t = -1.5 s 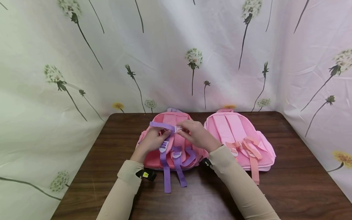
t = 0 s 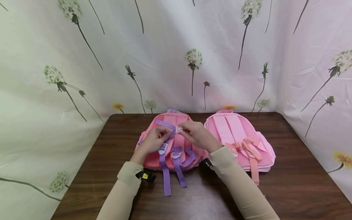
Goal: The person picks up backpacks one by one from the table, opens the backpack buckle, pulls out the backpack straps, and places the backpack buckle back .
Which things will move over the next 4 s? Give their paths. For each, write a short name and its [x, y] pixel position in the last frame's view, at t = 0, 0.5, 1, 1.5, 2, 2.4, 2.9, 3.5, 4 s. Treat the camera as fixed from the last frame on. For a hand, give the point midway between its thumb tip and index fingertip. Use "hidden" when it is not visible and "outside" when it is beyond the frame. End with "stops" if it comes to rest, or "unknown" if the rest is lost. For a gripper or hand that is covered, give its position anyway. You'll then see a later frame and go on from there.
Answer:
left hand: [165, 134] [163, 136] [162, 139] [161, 139] [160, 143] [160, 142] [157, 131] [160, 126] [172, 127]
right hand: [171, 131] [174, 128] [176, 123] [176, 124] [174, 127] [170, 132] [165, 137] [168, 134] [190, 130]

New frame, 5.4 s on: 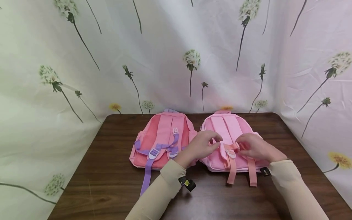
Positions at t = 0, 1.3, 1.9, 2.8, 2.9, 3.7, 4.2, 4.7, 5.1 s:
left hand: [214, 142] [225, 142] [224, 143] [223, 140] [222, 139] [217, 134] stops
right hand: [229, 149] [227, 142] [228, 142] [231, 140] [233, 140] [235, 131] [224, 141] stops

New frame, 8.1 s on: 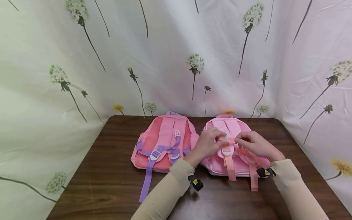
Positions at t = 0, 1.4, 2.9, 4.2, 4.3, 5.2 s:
right hand: [228, 143] [225, 143] [222, 143] stops

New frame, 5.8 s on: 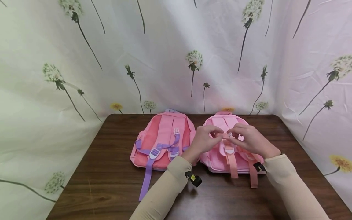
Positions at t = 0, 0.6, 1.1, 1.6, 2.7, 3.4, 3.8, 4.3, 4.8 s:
right hand: [221, 139] [224, 136] [225, 133] [223, 131] [220, 133] [221, 130] [221, 129] [220, 130] [222, 133]

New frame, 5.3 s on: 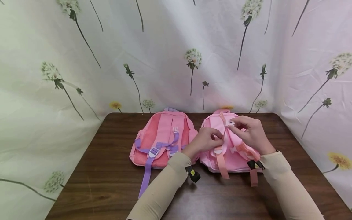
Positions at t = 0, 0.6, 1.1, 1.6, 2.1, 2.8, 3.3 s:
left hand: [217, 140] [219, 130] [220, 132] [218, 136] [216, 138] [215, 139] [205, 134]
right hand: [222, 126] [220, 128] [222, 127] [221, 128] [221, 129] [224, 129] [231, 129]

